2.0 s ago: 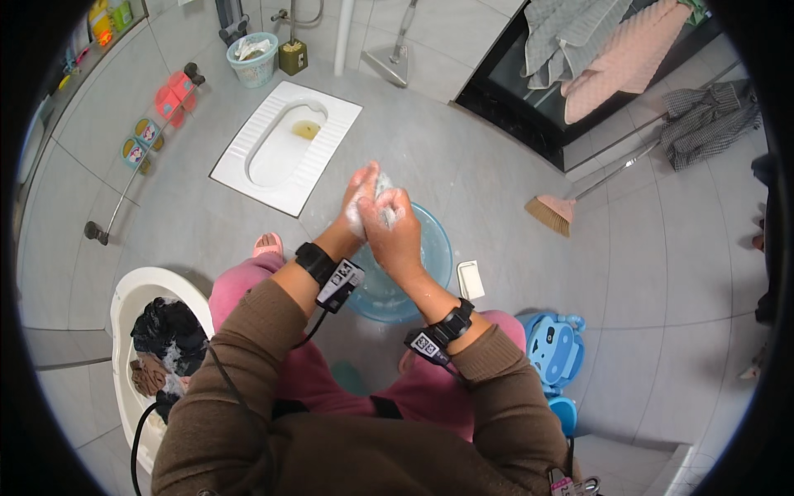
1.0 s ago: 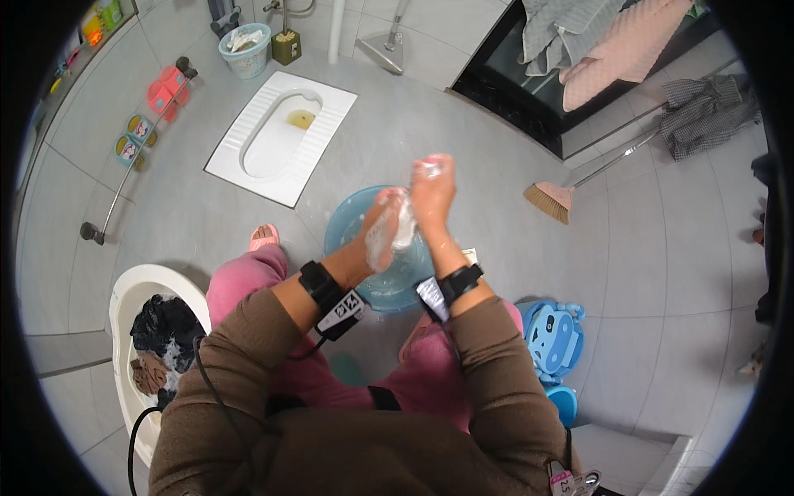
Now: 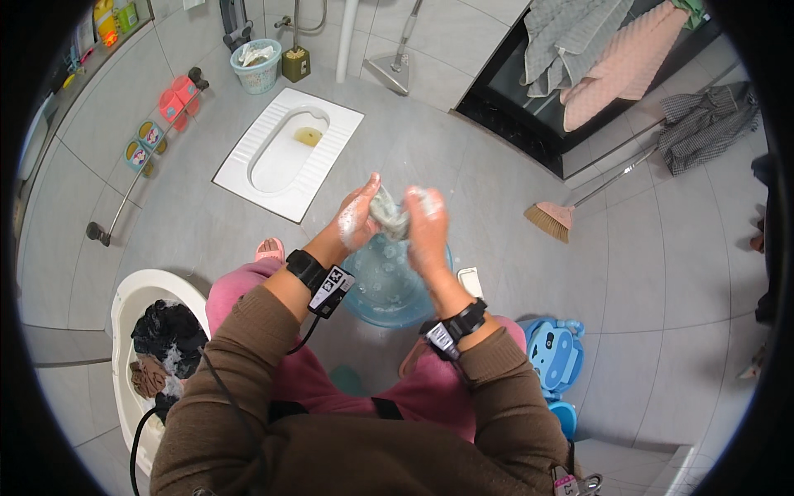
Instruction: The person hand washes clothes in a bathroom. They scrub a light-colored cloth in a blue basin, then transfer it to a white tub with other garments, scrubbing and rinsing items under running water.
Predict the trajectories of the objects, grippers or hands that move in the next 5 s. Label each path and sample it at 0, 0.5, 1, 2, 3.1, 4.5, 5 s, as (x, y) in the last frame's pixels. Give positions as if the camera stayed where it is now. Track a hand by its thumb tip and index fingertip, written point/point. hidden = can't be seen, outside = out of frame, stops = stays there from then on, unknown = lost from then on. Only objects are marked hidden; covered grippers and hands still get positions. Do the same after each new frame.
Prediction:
pale green cloth garment: (390, 215) (374, 216) (377, 230) (385, 268) (353, 284) (378, 274) (383, 269)
left hand: (374, 175)/(389, 187) (359, 181)/(368, 190) (377, 197)/(387, 202) (372, 273)/(367, 256) (352, 262)/(357, 268) (370, 267)/(374, 271) (360, 270)/(352, 276)
right hand: (409, 194)/(410, 201) (383, 202)/(387, 214) (379, 204)/(385, 214) (408, 270)/(419, 264) (357, 275)/(352, 286) (389, 275)/(389, 278) (405, 262)/(417, 255)

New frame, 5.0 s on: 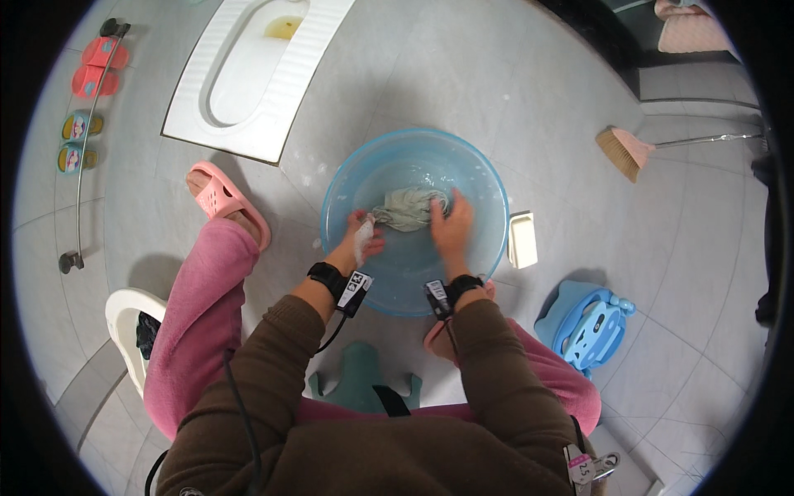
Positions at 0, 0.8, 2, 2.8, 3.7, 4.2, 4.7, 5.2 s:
pale green cloth garment: (407, 210) (408, 198) (394, 234) (399, 228) (375, 260) (420, 202) (467, 213) (372, 225)
left hand: (374, 213)/(365, 216) (403, 223)/(404, 208) (371, 203)/(376, 203) (394, 242)/(394, 229) (355, 171)/(356, 148) stops
right hand: (439, 201)/(457, 191) (403, 188)/(414, 178) (397, 228)/(401, 222) (382, 192)/(387, 186) (373, 275)/(372, 259) (422, 194)/(417, 187) (482, 221)/(481, 217) (378, 223)/(377, 214)

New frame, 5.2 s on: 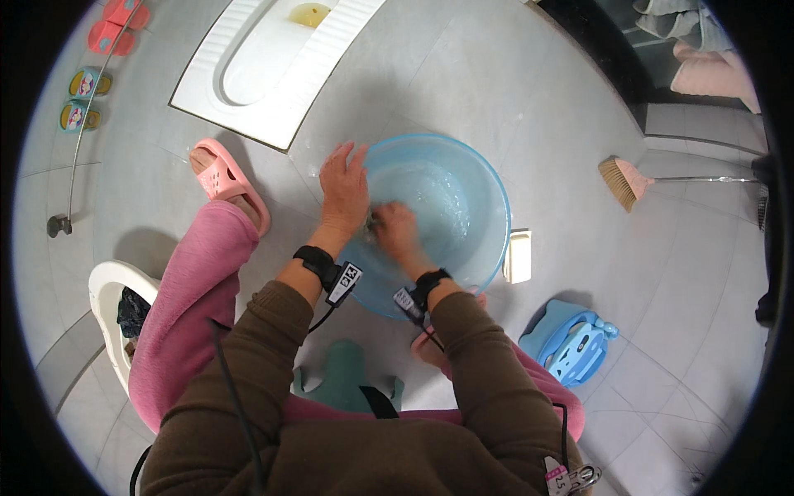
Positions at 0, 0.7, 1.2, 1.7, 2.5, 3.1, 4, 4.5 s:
pale green cloth garment: (372, 224) (367, 221) (418, 200) (364, 185) (389, 224) (417, 215) (415, 212) (373, 222)
left hand: (362, 168)/(366, 147) (374, 191)/(382, 201) (389, 196)/(387, 182) (357, 158)/(362, 151) (382, 217)/(391, 228) (395, 201)/(392, 197) (390, 200)/(381, 196) (377, 201)/(389, 205)
right hand: (379, 224)/(379, 215) (367, 221)/(366, 228) (438, 196)/(453, 192) (353, 192)/(362, 188) (381, 218)/(388, 223) (436, 192)/(447, 193) (445, 192)/(454, 194) (380, 204)/(377, 214)

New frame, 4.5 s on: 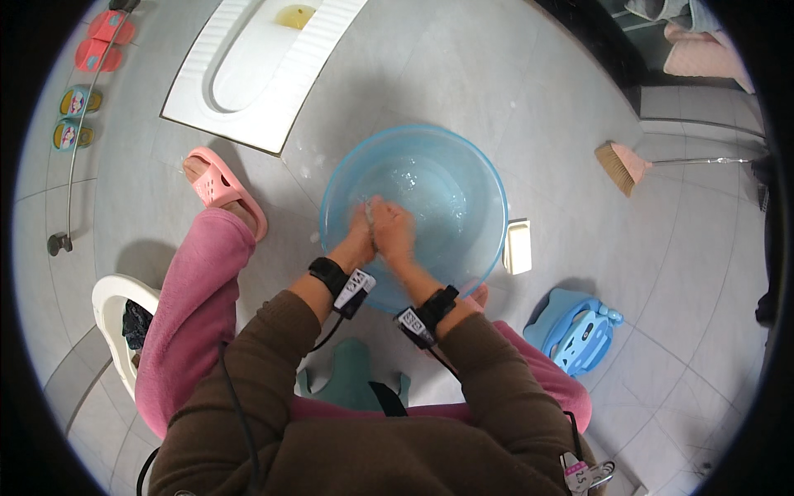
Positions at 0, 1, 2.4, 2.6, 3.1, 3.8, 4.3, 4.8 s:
pale green cloth garment: (370, 219) (412, 210) (380, 230) (410, 221) (366, 224) (409, 198) (389, 237) (404, 215)
left hand: (373, 199)/(384, 202) (387, 200)/(383, 197) (382, 198)/(389, 201) (390, 207)/(391, 205) (377, 203)/(386, 211) (371, 198)/(366, 198) (394, 203)/(397, 206) (386, 195)/(387, 196)
right hand: (375, 202)/(372, 212) (431, 185)/(438, 193) (382, 203)/(382, 214) (425, 191)/(431, 198) (368, 210)/(372, 212) (434, 181)/(441, 179) (388, 204)/(388, 210) (416, 182)/(424, 186)

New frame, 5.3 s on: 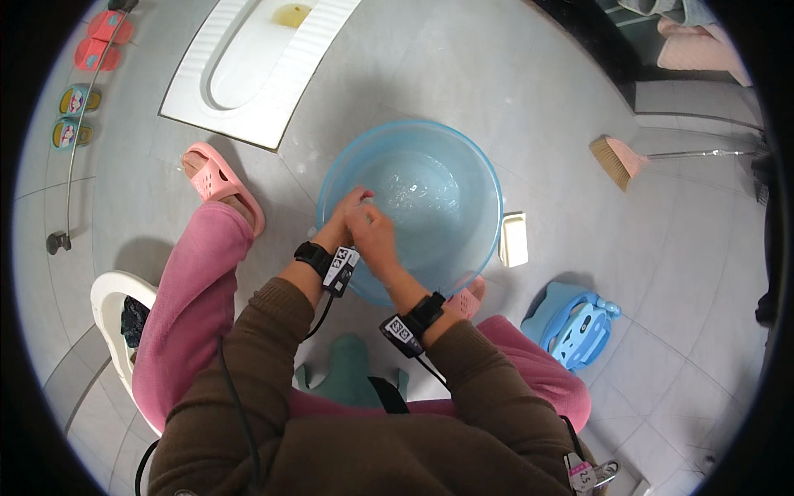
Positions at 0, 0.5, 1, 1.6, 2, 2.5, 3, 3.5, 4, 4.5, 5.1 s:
pale green cloth garment: (365, 211) (402, 218) (426, 238) (445, 269) (463, 204) (468, 236) (378, 248) (396, 257) (445, 284) (424, 283) (458, 259)
left hand: (367, 190)/(375, 196) (398, 196)/(400, 187) (427, 213)/(431, 218) (438, 253)/(452, 240) (367, 165)/(378, 171) (431, 220)/(446, 217) (392, 205)/(409, 153) (385, 206)/(422, 164) (423, 230)/(417, 227) (392, 197)/(397, 208) (376, 201)/(338, 181)
right hand: (364, 206)/(363, 210) (410, 185)/(406, 192) (448, 186)/(444, 202) (484, 263)/(462, 242) (531, 243)/(532, 206) (455, 261)/(471, 208) (432, 300)/(423, 282) (433, 262)/(426, 250) (509, 257)/(481, 251) (488, 283)/(478, 254) (549, 259)/(529, 250)

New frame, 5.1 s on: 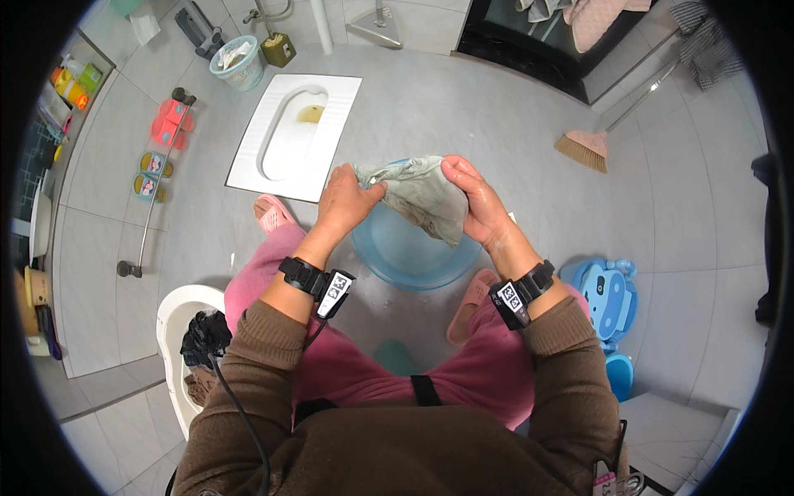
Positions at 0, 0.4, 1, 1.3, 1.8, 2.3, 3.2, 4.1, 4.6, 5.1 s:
pale green cloth garment: (419, 195) (423, 196) (405, 180) (409, 183) (418, 186) (442, 165) (411, 235) (413, 232) (385, 250) (410, 229)
left hand: (375, 184)/(355, 178) (382, 170)/(399, 173) (392, 167)/(407, 153) (399, 171)/(413, 153) (382, 158)/(388, 164) (379, 168)/(375, 179) (383, 232)/(379, 242) (397, 228)/(395, 232) (381, 226)/(392, 232) (394, 228)/(385, 235)
right hand: (448, 162)/(441, 165) (454, 160)/(445, 161) (434, 172)/(424, 173) (421, 196)/(415, 184) (479, 157)/(475, 157) (516, 142)/(519, 146) (443, 224)/(452, 208) (423, 210)/(435, 211) (382, 236)/(382, 247) (423, 228)/(429, 223)

